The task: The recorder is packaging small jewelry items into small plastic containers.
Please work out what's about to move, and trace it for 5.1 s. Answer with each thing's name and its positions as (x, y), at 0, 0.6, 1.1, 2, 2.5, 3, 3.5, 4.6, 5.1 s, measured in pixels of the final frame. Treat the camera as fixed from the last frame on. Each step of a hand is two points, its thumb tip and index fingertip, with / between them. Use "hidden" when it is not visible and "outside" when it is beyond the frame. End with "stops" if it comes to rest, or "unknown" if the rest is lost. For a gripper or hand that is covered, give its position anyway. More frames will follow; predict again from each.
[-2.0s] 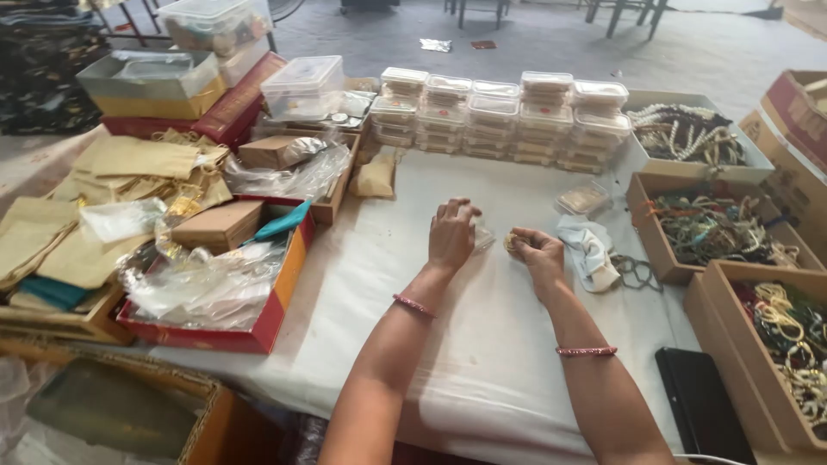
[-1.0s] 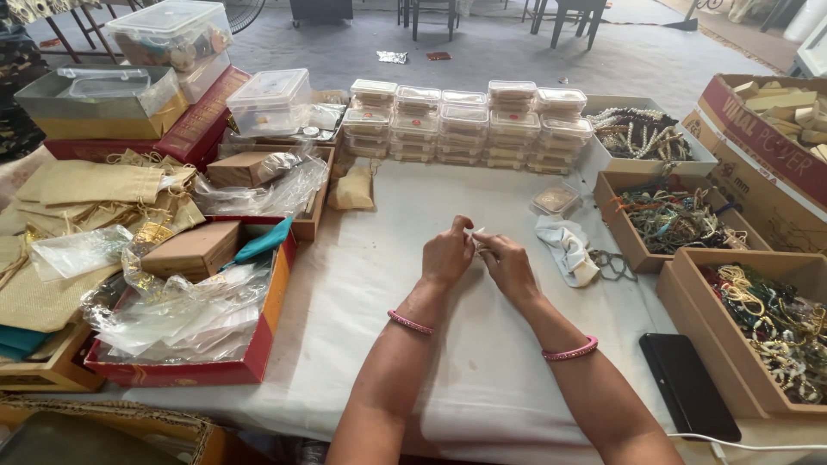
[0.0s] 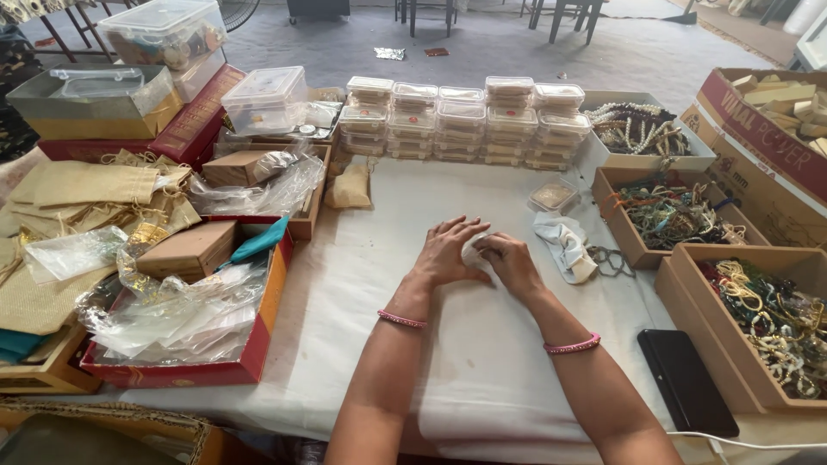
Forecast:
gold beaded jewelry strand: hidden (487, 253) (474, 243) (482, 243) (486, 243) (483, 244) (483, 251) (467, 246) (466, 242)
left hand: (492, 278)/(487, 223) (480, 272)/(487, 229) (485, 257)/(474, 230) (476, 263)/(477, 239) (464, 245)/(472, 206) (465, 246)/(471, 229) (473, 254)/(477, 238) (475, 248)/(475, 230) (478, 246)/(472, 228)
right hand: (484, 251)/(476, 243) (478, 254)/(472, 250) (482, 240)/(474, 228) (475, 254)/(469, 244) (479, 244)/(486, 236) (474, 246)/(472, 236) (474, 251)/(471, 241) (477, 248)/(471, 236) (467, 247)/(475, 233)

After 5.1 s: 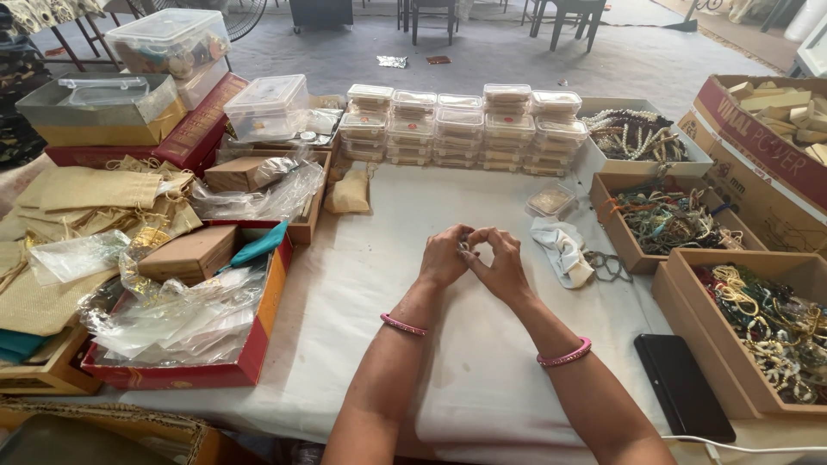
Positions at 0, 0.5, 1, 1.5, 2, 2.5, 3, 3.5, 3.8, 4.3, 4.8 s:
small clear plastic bag: (467, 249) (465, 245) (469, 243) (468, 247) (456, 233) hidden hidden hidden hidden (458, 240) (464, 240)
white wiping cloth: (562, 251) (562, 251) (562, 251) (562, 251) (557, 252) (466, 240) (475, 248) (477, 238) (484, 242) (478, 241) (474, 239)
left hand: (477, 252)/(471, 234) (474, 250)/(468, 205) (468, 253)/(471, 203) (478, 248)/(471, 236) (443, 223)/(441, 226) (452, 242)/(446, 228) (447, 242)/(452, 230) (453, 236)/(453, 239) (457, 240)/(453, 241) (452, 231)/(451, 232) (445, 230)/(449, 234)
right hand: (466, 252)/(474, 239) (461, 260)/(465, 244) (458, 259)/(463, 246) (479, 242)/(484, 232) (529, 246)/(545, 220) (473, 258)/(458, 242) (495, 258)/(484, 256) (457, 263)/(454, 230) (459, 270)/(465, 236) (463, 257)/(471, 248) (462, 270)/(443, 257)

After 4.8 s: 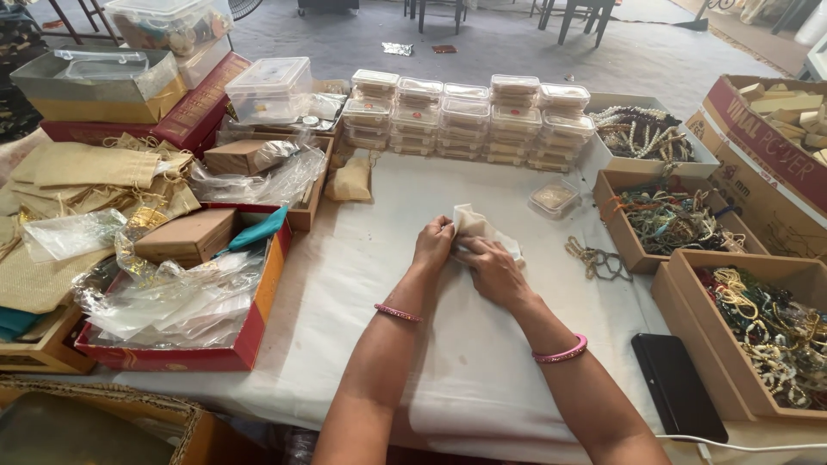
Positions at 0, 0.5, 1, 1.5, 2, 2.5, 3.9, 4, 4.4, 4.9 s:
small clear plastic bag: (471, 234) (477, 234) (484, 234) (480, 247) (477, 259) hidden hidden hidden (473, 253) (466, 253)
gold beaded jewelry strand: (472, 238) (478, 238) (484, 237) (481, 250) (478, 262) hidden hidden hidden (474, 255) hidden
white wiping cloth: (485, 232) (484, 245) (524, 224) (500, 243) (499, 239) (499, 247) (481, 241) (482, 242) (490, 234) (493, 241)
left hand: (452, 223)/(456, 227) (457, 226)/(459, 229) (472, 224)/(475, 224) (467, 250)/(470, 248) (461, 251)/(468, 248) (460, 250)/(466, 248) (453, 236)/(456, 223) stops
right hand: (470, 263)/(451, 250) (473, 263)/(466, 266) (513, 232)/(507, 218) (491, 254)/(482, 254) (495, 250)/(486, 246) (489, 254)/(484, 258) (477, 261)/(467, 261) (477, 260)/(468, 260) (489, 247)/(481, 237) (485, 253)/(483, 252)

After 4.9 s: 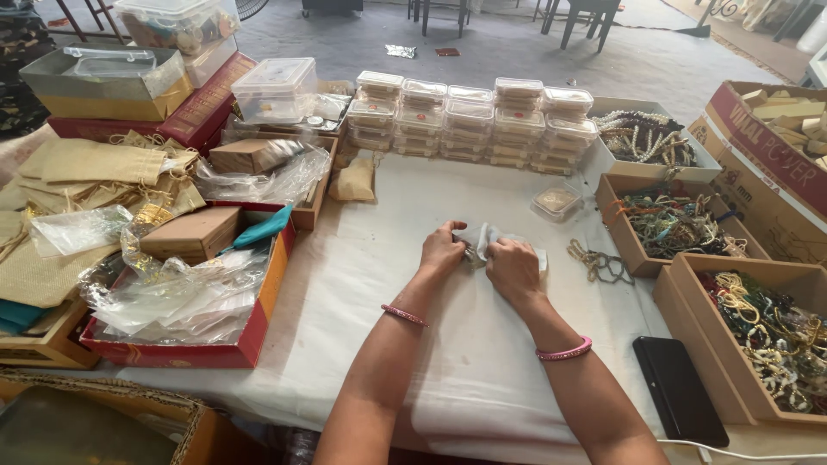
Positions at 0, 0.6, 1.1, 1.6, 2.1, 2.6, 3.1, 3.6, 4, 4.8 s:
small clear plastic bag: (472, 256) hidden hidden hidden (474, 256) (438, 205) (469, 248) (444, 244) (439, 250) (440, 250)
gold beaded jewelry strand: hidden hidden hidden hidden (474, 259) (437, 209) (440, 225) (444, 241) (439, 246) (440, 248)
white wiping cloth: (499, 244) (496, 244) (495, 246) (500, 245) (510, 246) (532, 241) (527, 260) stops
left hand: (460, 243)/(463, 226) (456, 243)/(461, 225) (468, 243)/(464, 228) (461, 242)/(465, 228) (460, 240)/(465, 227) (435, 216)/(432, 196) (465, 233)/(472, 228) (362, 192)/(360, 184) (109, 197)/(89, 182) outside
right hand: (491, 256)/(488, 255) (479, 262)/(467, 257) (479, 267)/(473, 271) (492, 253)/(487, 254) (495, 255)/(485, 248) (536, 239)/(532, 231) (464, 258)/(468, 216) (443, 264)/(443, 244) stops

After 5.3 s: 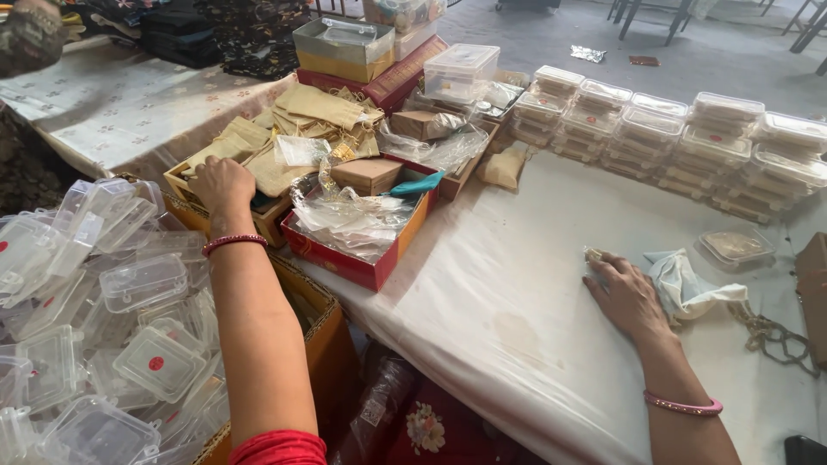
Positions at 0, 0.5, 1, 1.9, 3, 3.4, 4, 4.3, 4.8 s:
small beige burlap pouch: (215, 155) (502, 113) (586, 237) (593, 251) (608, 254) (612, 257) (599, 251) (611, 261) (608, 263)
left hand: (234, 170)/(230, 175) (495, 149)/(505, 144) (572, 241)/(582, 235) (586, 254)/(584, 250) (600, 247)/(594, 247) (601, 254)/(595, 253) (602, 275)/(606, 267) (608, 270)/(619, 250) (603, 269)/(594, 243)
right hand: (586, 279)/(593, 259) (586, 281)/(591, 257) (615, 277)/(637, 268) (623, 279)/(619, 265) (601, 289)/(598, 282) (611, 282)/(607, 272) (616, 283)/(616, 280) (618, 274)/(628, 258) (618, 278)/(630, 264)

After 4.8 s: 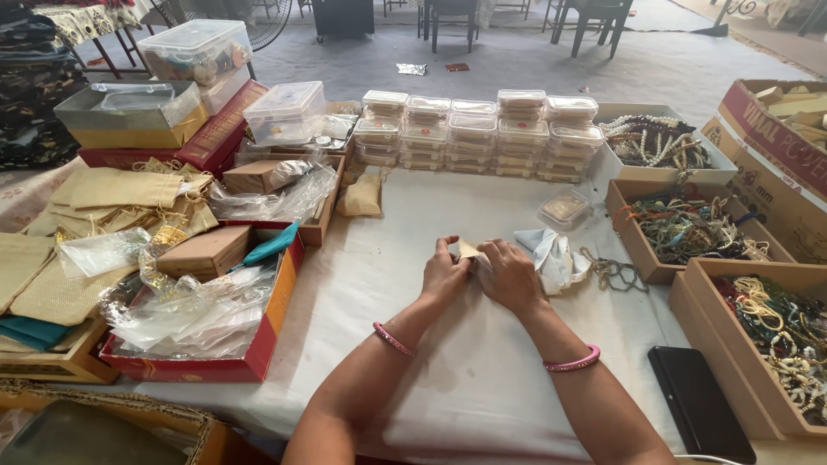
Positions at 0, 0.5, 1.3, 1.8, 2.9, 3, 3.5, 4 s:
left hand: (467, 259)/(453, 239) (470, 267)/(468, 241) (477, 275)/(476, 251) (477, 268)/(474, 257) (465, 266)/(468, 255) (466, 268)/(470, 255) (478, 278)/(469, 254) (443, 276)/(450, 268)
right hand: (478, 264)/(483, 249) (483, 270)/(483, 249) (487, 270)/(486, 253) (482, 271)/(489, 255) (485, 269)/(483, 257) (484, 270)/(478, 256) (479, 273)/(481, 258) (492, 289)/(493, 273)

